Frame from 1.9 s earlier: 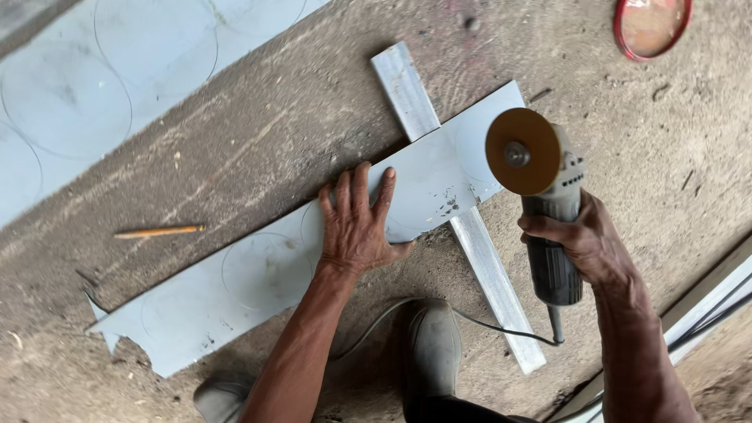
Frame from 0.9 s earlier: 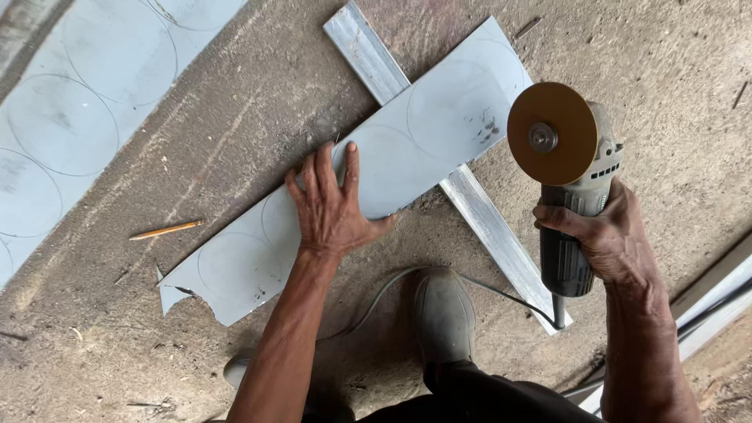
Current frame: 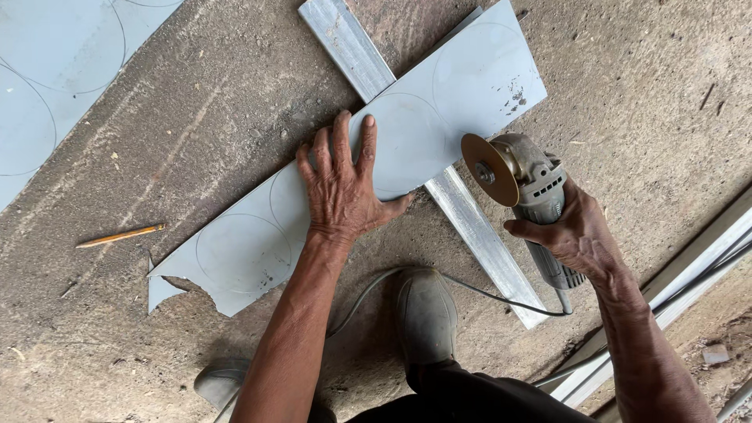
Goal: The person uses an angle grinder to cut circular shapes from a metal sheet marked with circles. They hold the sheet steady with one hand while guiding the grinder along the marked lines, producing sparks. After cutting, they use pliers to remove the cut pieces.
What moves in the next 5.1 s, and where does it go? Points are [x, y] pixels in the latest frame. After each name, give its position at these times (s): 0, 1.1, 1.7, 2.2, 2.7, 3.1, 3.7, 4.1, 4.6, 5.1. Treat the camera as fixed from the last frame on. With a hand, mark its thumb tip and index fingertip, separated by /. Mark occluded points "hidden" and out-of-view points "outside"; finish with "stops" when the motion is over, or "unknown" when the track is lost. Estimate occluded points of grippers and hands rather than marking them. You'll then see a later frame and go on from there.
corded angle grinder: [537, 203] [533, 215] [547, 214] [558, 219] [569, 212] [572, 213] [576, 200] [580, 202] [580, 197] [578, 191]
narrow metal strip marked with circles: [358, 172] [359, 185] [370, 183] [383, 182] [392, 183] [398, 182] [399, 181] stops
left hand: [407, 199]/[368, 120] [405, 211]/[370, 137] [418, 206]/[385, 132] [426, 205]/[399, 131] [437, 205]/[412, 130] [443, 204]/[419, 131] [446, 202]/[423, 128] [448, 200]/[423, 125] [451, 197]/[425, 122] [453, 197]/[427, 120]
right hand: [510, 232]/[530, 192] [505, 242]/[525, 205] [517, 239]/[537, 207] [534, 245]/[554, 200] [540, 239]/[556, 197] [545, 240]/[561, 195] [545, 229]/[561, 197] [554, 231]/[567, 182] [555, 230]/[570, 181] [559, 221]/[577, 177]

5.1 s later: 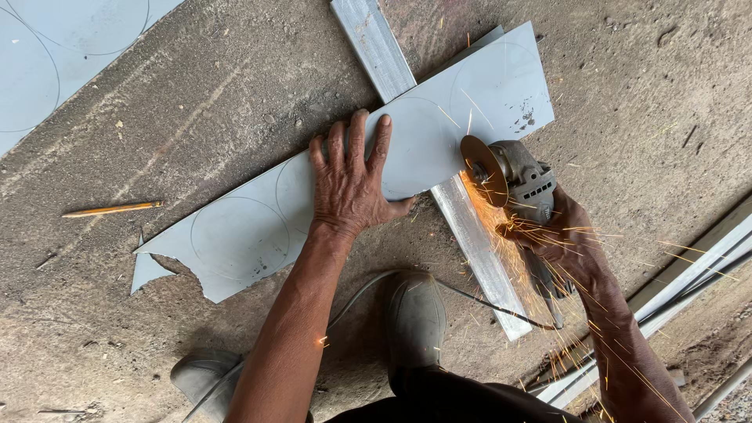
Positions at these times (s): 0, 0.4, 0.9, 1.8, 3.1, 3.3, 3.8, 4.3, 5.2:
corded angle grinder: [531, 206] [531, 202] [530, 196] [528, 190] [527, 181] [524, 175] [521, 181] [520, 181] [519, 171]
narrow metal strip marked with circles: [358, 175] [358, 175] [355, 171] [353, 167] [353, 164] [351, 164] stops
left hand: [408, 200]/[384, 119] [406, 199]/[383, 119] [406, 194]/[381, 112] [405, 192]/[380, 108] [404, 189]/[380, 106] [403, 191]/[378, 106] stops
right hand: [510, 233]/[531, 192] [546, 189]/[528, 180] [501, 222]/[519, 185] [499, 215]/[519, 166] [495, 211]/[516, 172] [493, 205]/[510, 167] [488, 210]/[513, 175] [488, 208]/[512, 180] [485, 201]/[506, 168]

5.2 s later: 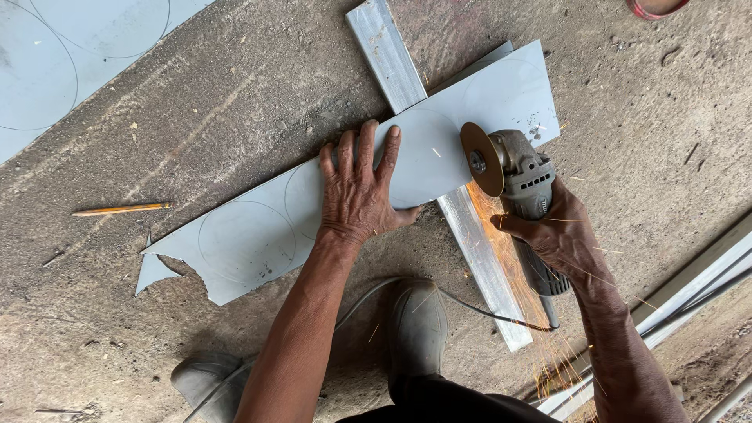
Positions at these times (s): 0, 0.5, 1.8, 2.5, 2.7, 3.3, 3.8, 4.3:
corded angle grinder: [530, 197] [529, 199] [531, 185] [535, 176] [533, 180] [531, 180] [530, 185] [530, 175]
right hand: [497, 225]/[517, 193] [497, 224]/[522, 192] [498, 216]/[520, 181] [500, 208]/[525, 175] [501, 210]/[527, 178] [497, 209]/[522, 175] [501, 213]/[523, 185] [497, 205]/[518, 168]

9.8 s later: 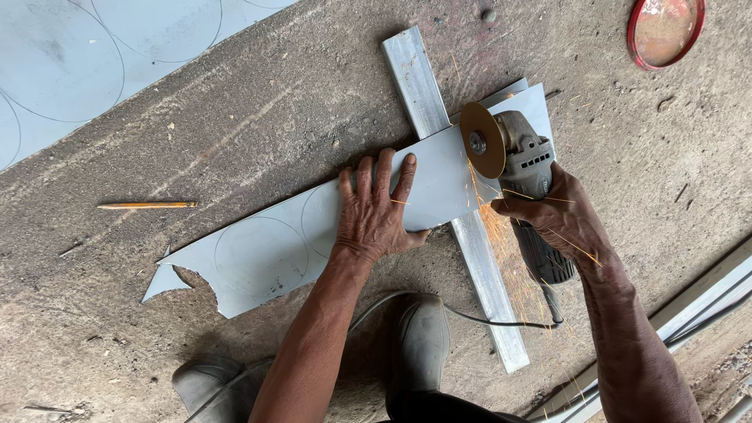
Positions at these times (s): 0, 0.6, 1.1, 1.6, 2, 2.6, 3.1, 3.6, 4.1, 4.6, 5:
corded angle grinder: [529, 182] [526, 182] [538, 189] [620, 236] [583, 239] [554, 253] [539, 263] stops
narrow metal strip marked with circles: [367, 209] [327, 225] [324, 223] [368, 202] [366, 201] [416, 178] stops
left hand: [420, 236]/[408, 158] [419, 234]/[405, 158] [413, 236]/[400, 161] [448, 242]/[418, 142] [376, 248]/[363, 172] [417, 246]/[401, 161] [405, 236]/[398, 164] [413, 237]/[398, 163] stops
right hand: [496, 208]/[514, 175] [496, 211]/[515, 184] [511, 216]/[526, 192] [588, 254]/[600, 227] [549, 255]/[563, 234] [525, 271]/[542, 248] [512, 284]/[531, 250] stops

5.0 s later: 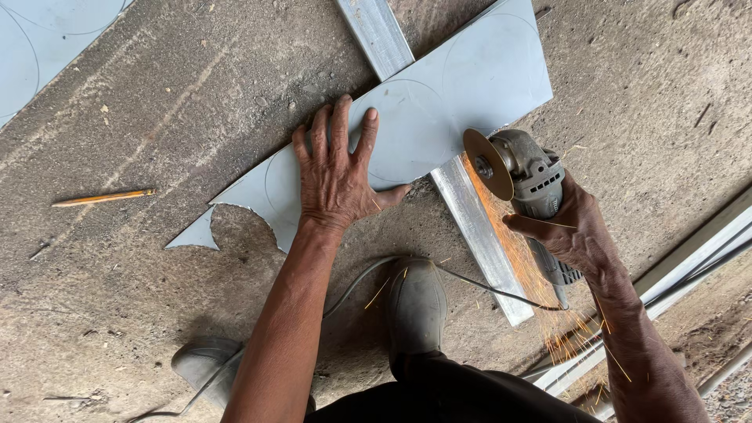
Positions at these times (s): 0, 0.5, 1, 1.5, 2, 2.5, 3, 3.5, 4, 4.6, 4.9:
corded angle grinder: [538, 201] [540, 204] [539, 197] [541, 196] [541, 193] [540, 196] [541, 188] [540, 184] [539, 186] [539, 178] [540, 180]
right hand: [505, 225]/[527, 187] [512, 231]/[536, 184] [512, 224]/[534, 186] [511, 224]/[535, 176] [515, 224]/[534, 168] [515, 223]/[534, 178] [512, 218]/[536, 162] [512, 214]/[534, 160] [516, 216]/[532, 162] [510, 209]/[532, 171] [514, 214]/[535, 160]

